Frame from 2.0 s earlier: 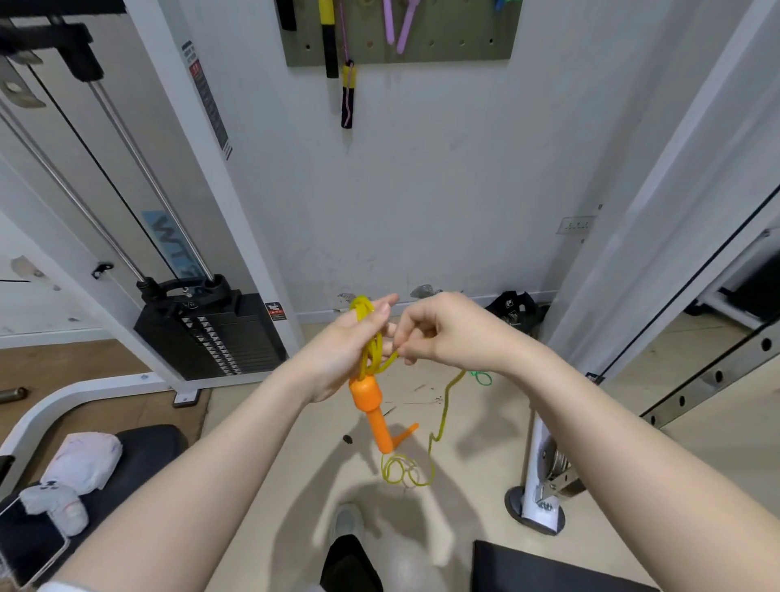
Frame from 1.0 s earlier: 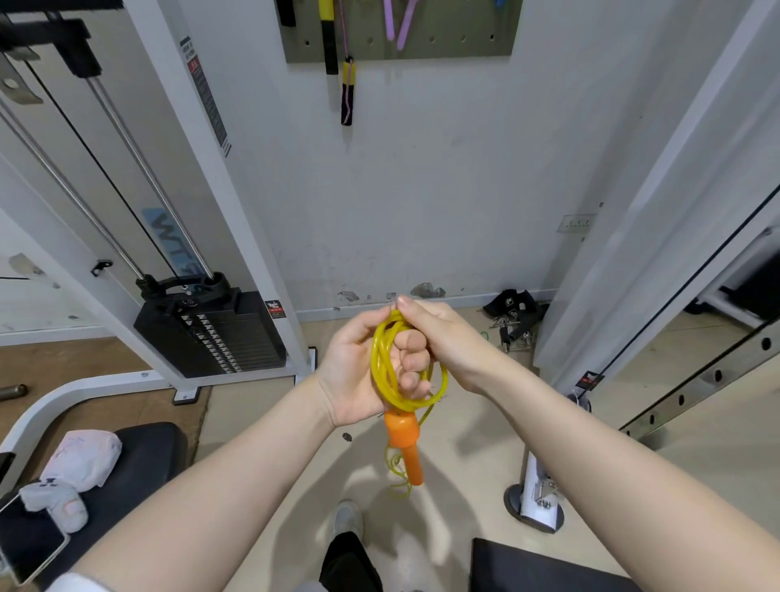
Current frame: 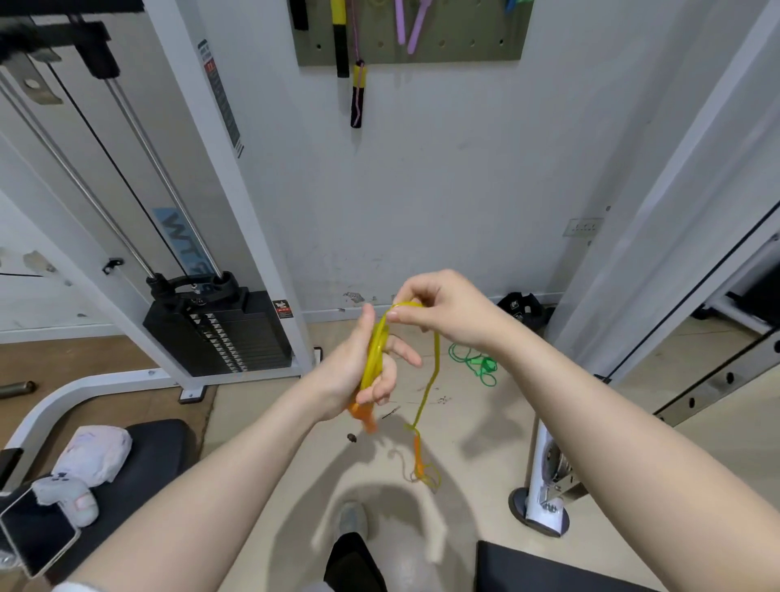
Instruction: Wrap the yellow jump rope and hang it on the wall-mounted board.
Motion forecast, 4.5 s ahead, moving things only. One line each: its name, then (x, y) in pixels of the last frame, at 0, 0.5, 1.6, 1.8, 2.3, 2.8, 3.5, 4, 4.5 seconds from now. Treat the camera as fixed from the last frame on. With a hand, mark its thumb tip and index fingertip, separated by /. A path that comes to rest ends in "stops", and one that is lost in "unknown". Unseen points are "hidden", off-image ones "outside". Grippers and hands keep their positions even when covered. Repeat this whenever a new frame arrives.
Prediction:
yellow jump rope with orange handles: (375, 354) (339, 320) (397, 342) (432, 347) (387, 337) (375, 309) (388, 361) (397, 320) (418, 366)
left hand: (375, 299)/(415, 376) (336, 252)/(356, 270) (402, 292)/(428, 354) (456, 288)/(505, 383) (387, 273)/(404, 311) (373, 245)/(408, 262) (385, 267)/(450, 317) (437, 328)/(416, 356) (432, 318)/(456, 414)
right hand: (385, 314)/(397, 317) (404, 397)/(394, 396) (419, 297)/(429, 321) (428, 274)/(440, 312) (419, 366)/(414, 359) (413, 353)/(422, 379) (415, 330)/(429, 357) (414, 406)/(418, 408) (421, 314)/(438, 316)

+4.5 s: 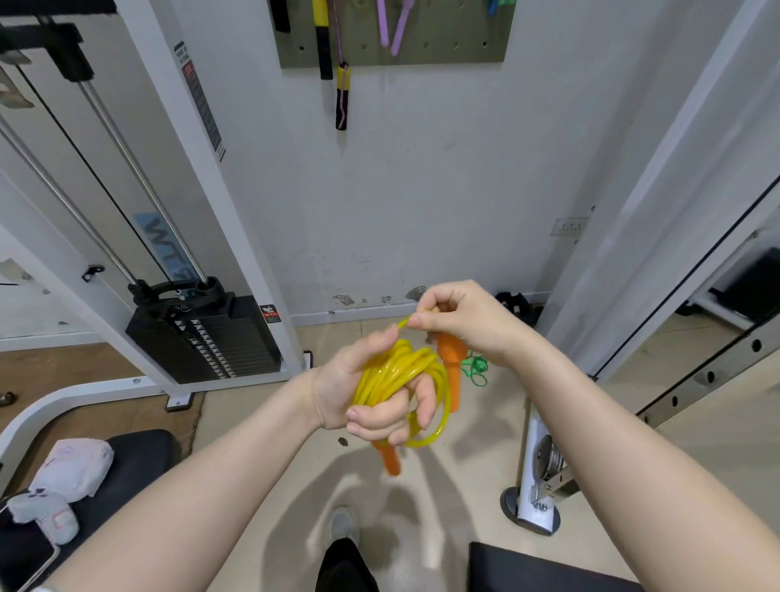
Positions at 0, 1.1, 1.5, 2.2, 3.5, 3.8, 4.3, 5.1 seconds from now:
yellow jump rope with orange handles: (400, 376) (394, 354) (362, 356) (343, 325) (308, 244) (326, 238) (382, 171) (443, 152)
left hand: (411, 328)/(437, 426) (398, 328)/(392, 334) (343, 332)/(340, 333) (331, 316)/(331, 322) (309, 223)/(300, 229) (331, 213)/(322, 222) (380, 151)/(378, 151) (440, 111)/(440, 113)
right hand: (404, 321)/(420, 323) (390, 329)/(394, 341) (406, 371)/(404, 378) (381, 265)/(392, 256) (307, 226)/(297, 217) (328, 230)/(318, 212) (410, 114)/(380, 144) (468, 123)/(463, 140)

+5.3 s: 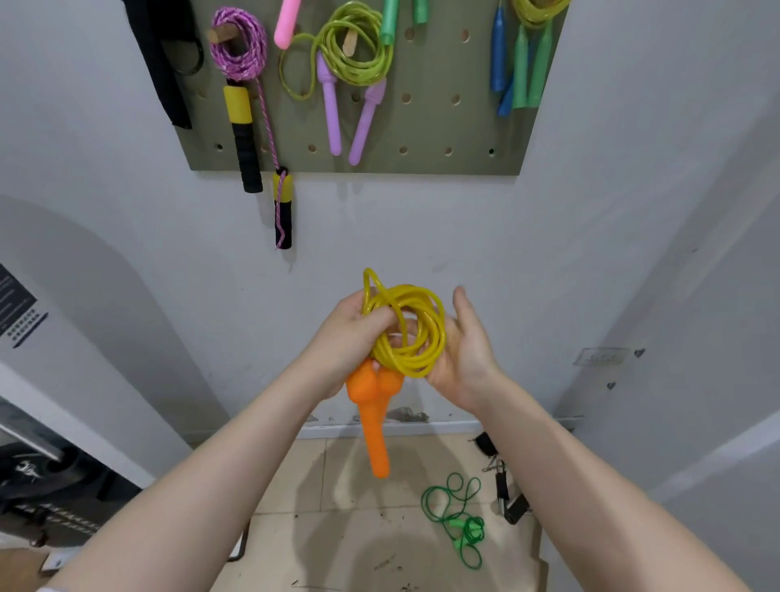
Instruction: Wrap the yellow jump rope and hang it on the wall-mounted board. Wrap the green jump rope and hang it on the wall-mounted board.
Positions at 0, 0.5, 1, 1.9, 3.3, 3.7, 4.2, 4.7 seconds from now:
yellow jump rope with orange handles: (400, 352) (401, 299) (404, 155) outside outside outside hidden hidden
left hand: (401, 313)/(405, 313) (412, 265)/(410, 267) (399, 110)/(397, 94) outside outside (613, 169)/(623, 174) (494, 386)/(497, 391) (449, 478)/(448, 484)
right hand: (442, 287)/(385, 312) (413, 263)/(413, 246) (442, 136)/(420, 99) outside outside (582, 208)/(572, 210) (520, 447)/(523, 459) (474, 536)/(475, 534)

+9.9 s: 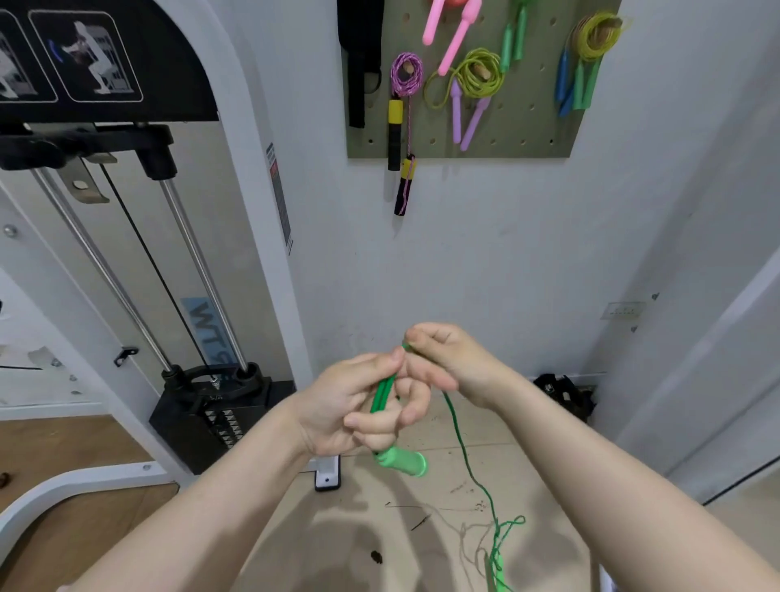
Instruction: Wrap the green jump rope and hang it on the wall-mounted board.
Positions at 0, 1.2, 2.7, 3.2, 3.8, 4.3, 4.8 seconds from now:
green jump rope: (385, 403) (320, 415) (336, 421) (338, 407) (307, 428) (341, 470) (333, 470)
left hand: (417, 353)/(459, 384) (312, 345)/(310, 317) (319, 354)/(341, 340) (329, 371)/(318, 332) (294, 368)/(301, 368) (350, 389)/(387, 447) (345, 417)/(352, 397)
right hand: (396, 336)/(410, 360) (364, 488)/(349, 465) (355, 423)/(344, 437) (383, 443)/(390, 443) (351, 431)/(348, 443) (350, 354)/(353, 367) (365, 490)/(373, 489)

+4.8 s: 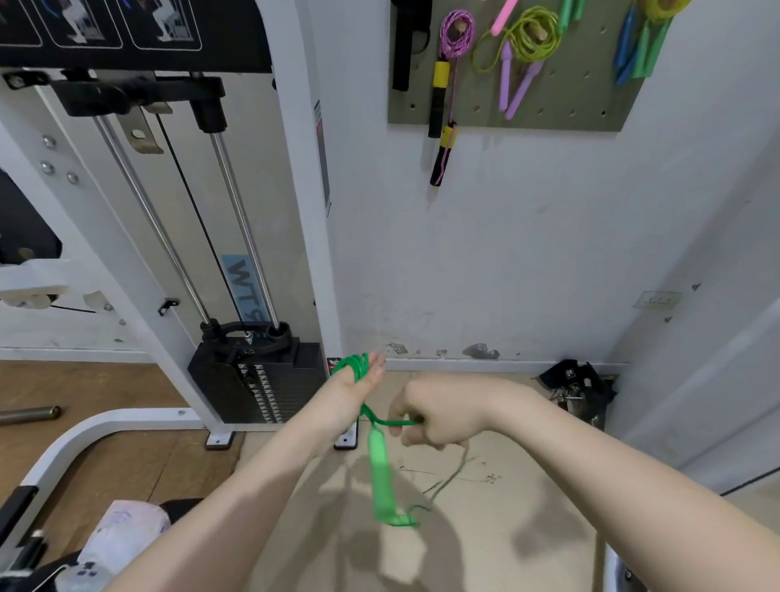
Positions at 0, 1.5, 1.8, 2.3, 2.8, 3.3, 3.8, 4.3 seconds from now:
green jump rope: (369, 413) (318, 351) (352, 411) (359, 362) (393, 431) (324, 383) (346, 360) (391, 418)
left hand: (382, 367)/(387, 351) (267, 296)/(344, 299) (361, 343)/(390, 417) (351, 285)/(389, 314) (409, 353)/(420, 471) (316, 323)/(346, 349) (313, 284)/(398, 312) (402, 347)/(435, 439)
right hand: (401, 430)/(407, 432) (382, 430)/(362, 439) (374, 416)/(394, 409) (381, 404)/(370, 418) (416, 349)/(434, 348) (394, 443)/(385, 447) (386, 401)/(370, 405) (409, 412)/(423, 400)

